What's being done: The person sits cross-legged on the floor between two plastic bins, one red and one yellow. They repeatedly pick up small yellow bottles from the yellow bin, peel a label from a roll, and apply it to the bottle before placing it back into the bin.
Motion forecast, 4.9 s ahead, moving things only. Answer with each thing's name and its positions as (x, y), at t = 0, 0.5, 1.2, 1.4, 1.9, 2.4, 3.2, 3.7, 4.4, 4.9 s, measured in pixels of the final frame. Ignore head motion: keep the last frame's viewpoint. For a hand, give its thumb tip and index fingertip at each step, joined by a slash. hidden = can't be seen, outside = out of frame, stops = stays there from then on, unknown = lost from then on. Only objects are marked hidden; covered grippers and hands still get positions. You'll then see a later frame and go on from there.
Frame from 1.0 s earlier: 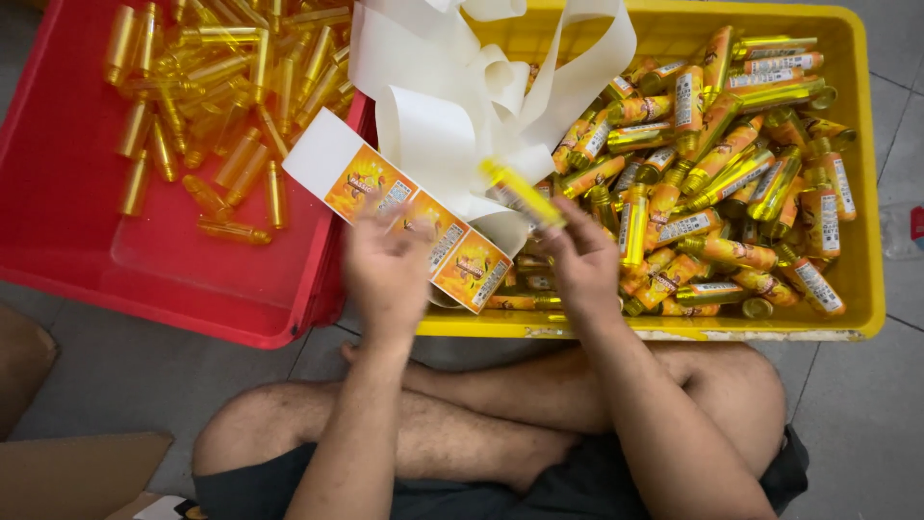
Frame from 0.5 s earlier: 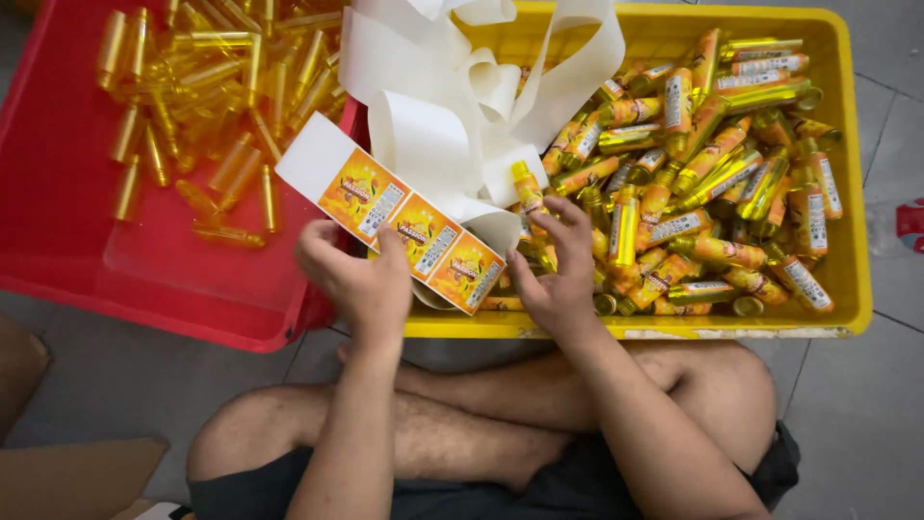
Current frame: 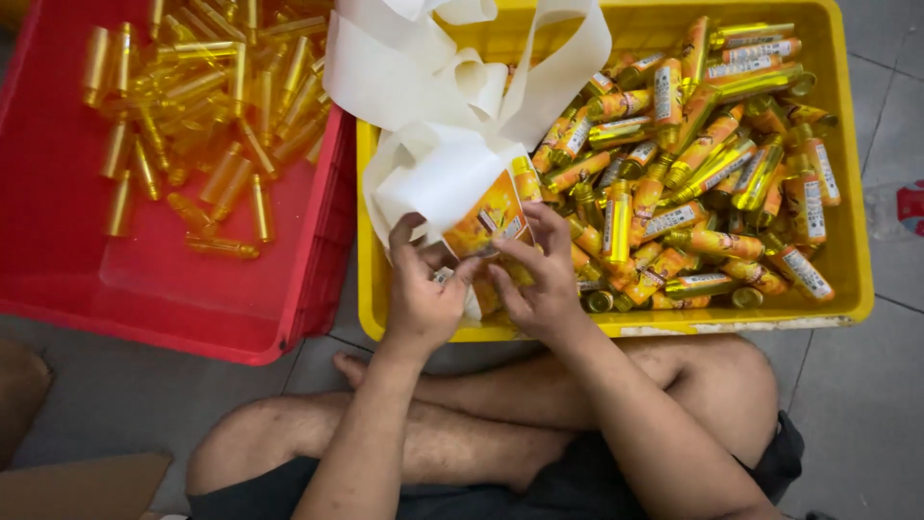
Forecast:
white backing strip with orange labels: (459, 202) (459, 200) (464, 220) (460, 228) (407, 211) stops
orange Passion sticker label: (487, 220) (493, 213) (486, 254) (453, 263) (335, 294) (235, 231) (502, 269) (528, 254) (509, 260) (505, 260)
translucent yellow bottle: (191, 214) (191, 214) (191, 214) (191, 214) (191, 214) (226, 211) (310, 206) (470, 247) stops
translucent yellow bottle: (222, 247) (222, 247) (222, 247) (222, 247) (222, 247) (236, 271) (231, 299) stops
left hand: (476, 265)/(420, 217) (510, 259)/(470, 247) (479, 295)/(487, 295) (453, 280)/(456, 243) (332, 290)/(289, 249) (221, 223)/(187, 219) (331, 251)/(313, 190) (475, 259)/(458, 223) (468, 232)/(461, 205) (471, 244)/(459, 208)
right hand: (485, 266)/(491, 240) (514, 253)/(526, 230) (501, 277)/(499, 273) (646, 190)/(619, 190) (395, 347)/(420, 277) (254, 243)/(273, 262) (519, 273)/(537, 286) (540, 248)/(544, 258) (522, 251)/(527, 266) (522, 253)/(524, 266)

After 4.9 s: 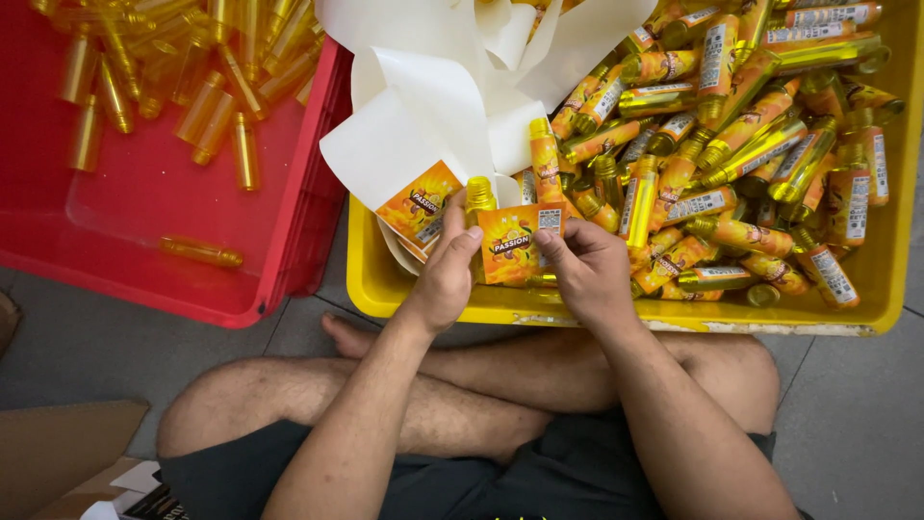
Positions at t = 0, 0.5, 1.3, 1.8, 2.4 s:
translucent yellow bottle: (481, 227) (481, 230) (491, 235) (488, 241) (504, 253)
left hand: (484, 224)/(470, 176) (482, 237)/(469, 184) (512, 271)/(489, 190) (485, 237)/(505, 205) (519, 291)/(520, 241)
right hand: (539, 234)/(540, 250) (535, 236)/(537, 250) (539, 232)/(536, 250) (541, 226)/(533, 262) (536, 230)/(525, 262)

